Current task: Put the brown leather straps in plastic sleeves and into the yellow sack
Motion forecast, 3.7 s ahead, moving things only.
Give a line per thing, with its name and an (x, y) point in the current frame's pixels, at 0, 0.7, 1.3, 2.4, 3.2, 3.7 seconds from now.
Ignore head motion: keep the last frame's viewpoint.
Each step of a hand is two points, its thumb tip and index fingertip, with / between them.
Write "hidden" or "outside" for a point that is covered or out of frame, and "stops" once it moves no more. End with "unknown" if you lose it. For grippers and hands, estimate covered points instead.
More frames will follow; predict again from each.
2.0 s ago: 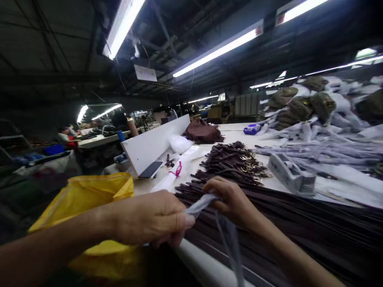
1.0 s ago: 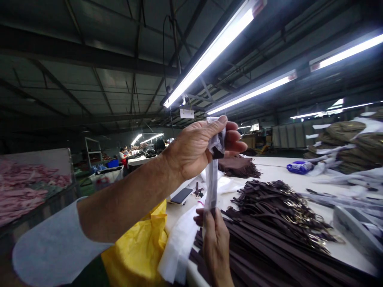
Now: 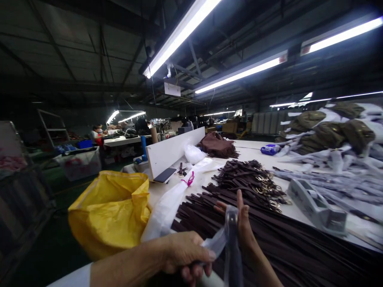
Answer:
brown strap in clear plastic sleeve: (230, 227) (231, 206) (237, 221) (234, 237) (233, 253) outside
left hand: (220, 250)/(208, 270) (222, 168)/(232, 178) (236, 226)/(230, 229) (241, 242)/(229, 246) (245, 286)/(235, 279) outside
right hand: (245, 203)/(238, 194) (233, 220)/(226, 212) (263, 220)/(252, 211) (236, 253)/(232, 271) outside/(252, 265) outside

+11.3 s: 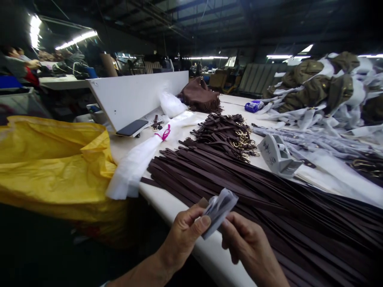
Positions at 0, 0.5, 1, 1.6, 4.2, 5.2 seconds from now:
brown strap in clear plastic sleeve: (218, 211) (223, 227) (216, 222) (213, 220) (218, 220) (217, 222)
left hand: (208, 219)/(218, 223) (226, 251)/(226, 247) (218, 251)/(222, 242) (222, 247)/(221, 223) (216, 234)/(220, 237) (217, 240)/(223, 240)
right hand: (223, 222)/(221, 235) (237, 280)/(224, 259) (225, 245)/(223, 247) (223, 239)/(223, 242) (301, 164)/(301, 167) (221, 244)/(223, 254)

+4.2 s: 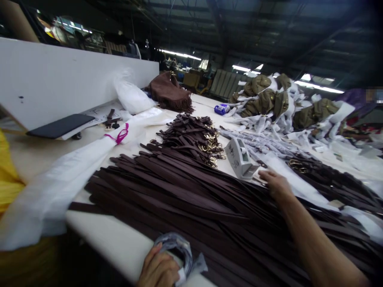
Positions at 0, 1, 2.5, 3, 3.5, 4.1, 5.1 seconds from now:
brown strap in clear plastic sleeve: (178, 251) (177, 253) outside hidden hidden hidden hidden
long brown leather strap: hidden hidden hidden (231, 219) (228, 212) (276, 183) (258, 227)
left hand: (174, 275)/(179, 278) (174, 285)/(182, 283) outside unknown
right hand: (260, 168)/(260, 171) outside unknown

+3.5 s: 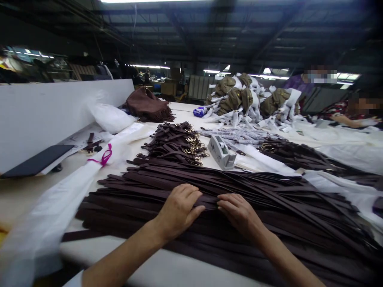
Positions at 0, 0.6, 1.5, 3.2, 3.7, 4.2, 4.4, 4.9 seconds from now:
long brown leather strap: (211, 201) (242, 168) (228, 203) (52, 266) (92, 259) (169, 186) (172, 211) (175, 184)
left hand: (203, 206)/(203, 195) (228, 166)/(229, 167) unknown
right hand: (222, 205)/(219, 204) (255, 180)/(245, 174) (271, 206)/(261, 179) unknown

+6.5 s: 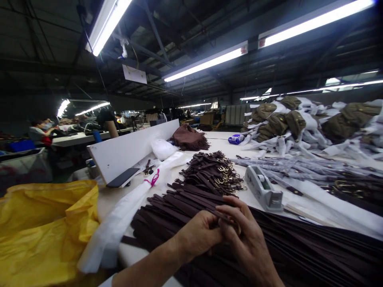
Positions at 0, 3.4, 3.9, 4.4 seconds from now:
long brown leather strap: (220, 225) (138, 210) (130, 224) (165, 239)
short brown strap with gold clasp: (218, 223) (104, 207) (97, 229) (148, 229)
left hand: (236, 229)/(233, 238) (103, 181)/(111, 182) (110, 191)/(115, 197) (148, 236)/(154, 236)

